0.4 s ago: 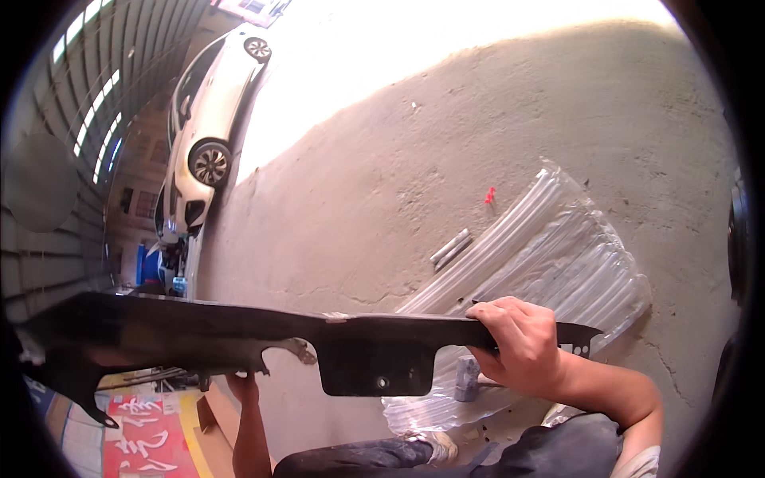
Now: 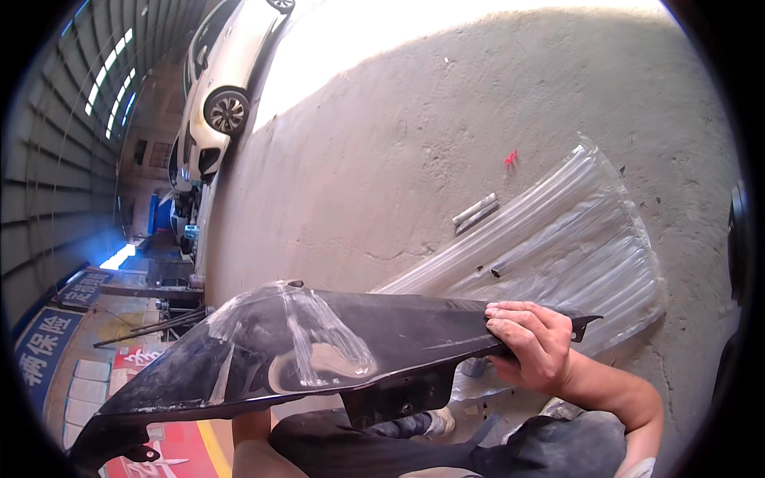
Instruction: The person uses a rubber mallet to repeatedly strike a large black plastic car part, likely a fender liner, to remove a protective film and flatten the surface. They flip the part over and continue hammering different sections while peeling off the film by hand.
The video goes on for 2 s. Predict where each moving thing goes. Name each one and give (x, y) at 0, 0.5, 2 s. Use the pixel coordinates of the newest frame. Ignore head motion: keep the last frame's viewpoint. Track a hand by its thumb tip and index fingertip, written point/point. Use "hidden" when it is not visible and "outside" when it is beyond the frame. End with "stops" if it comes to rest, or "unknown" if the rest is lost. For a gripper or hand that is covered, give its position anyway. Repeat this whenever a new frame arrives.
large black car fender panel: (317, 349) (320, 385) (525, 248)
left hand: (252, 326)/(236, 321) (249, 338)/(233, 333) (377, 271)/(380, 250)
right hand: (490, 345)/(496, 323) (480, 362)/(478, 355) (615, 313)/(624, 308)

